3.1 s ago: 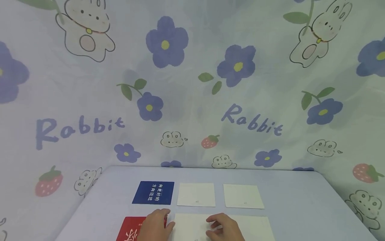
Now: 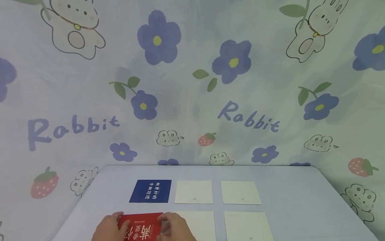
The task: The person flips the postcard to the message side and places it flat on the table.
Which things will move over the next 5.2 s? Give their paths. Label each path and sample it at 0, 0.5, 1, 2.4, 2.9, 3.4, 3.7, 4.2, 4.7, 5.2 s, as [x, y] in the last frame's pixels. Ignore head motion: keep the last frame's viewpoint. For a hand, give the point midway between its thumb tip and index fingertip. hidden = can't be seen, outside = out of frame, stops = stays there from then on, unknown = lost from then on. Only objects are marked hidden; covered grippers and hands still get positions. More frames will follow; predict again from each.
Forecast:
red postcard with white back: [140, 230] [140, 229] [139, 228] [139, 226] [140, 223] [141, 222] [142, 222] stops
right hand: [149, 233] [151, 230] [153, 230] [154, 223] [156, 221] [157, 220] [158, 220] [159, 221] stops

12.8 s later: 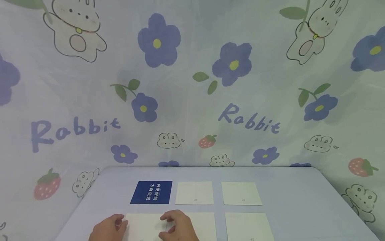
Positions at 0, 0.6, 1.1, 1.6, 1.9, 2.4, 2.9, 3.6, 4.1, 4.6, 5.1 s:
right hand: [152, 230] [154, 213] [157, 202] [156, 195] [157, 192] [157, 191] [157, 193] [158, 192] [160, 192] [160, 191] [164, 189]

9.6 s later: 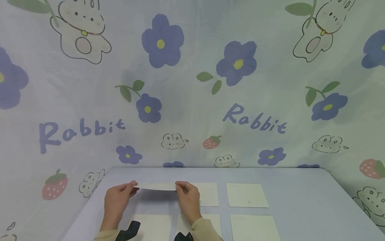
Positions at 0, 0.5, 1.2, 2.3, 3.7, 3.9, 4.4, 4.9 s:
blue postcard with white back: [156, 186] [156, 187] [156, 188] [156, 190] [157, 194] stops
left hand: [126, 185] [127, 187] [127, 188] [128, 190] [130, 194] stops
right hand: [169, 187] [169, 187] [169, 188] [166, 193] [165, 200] stops

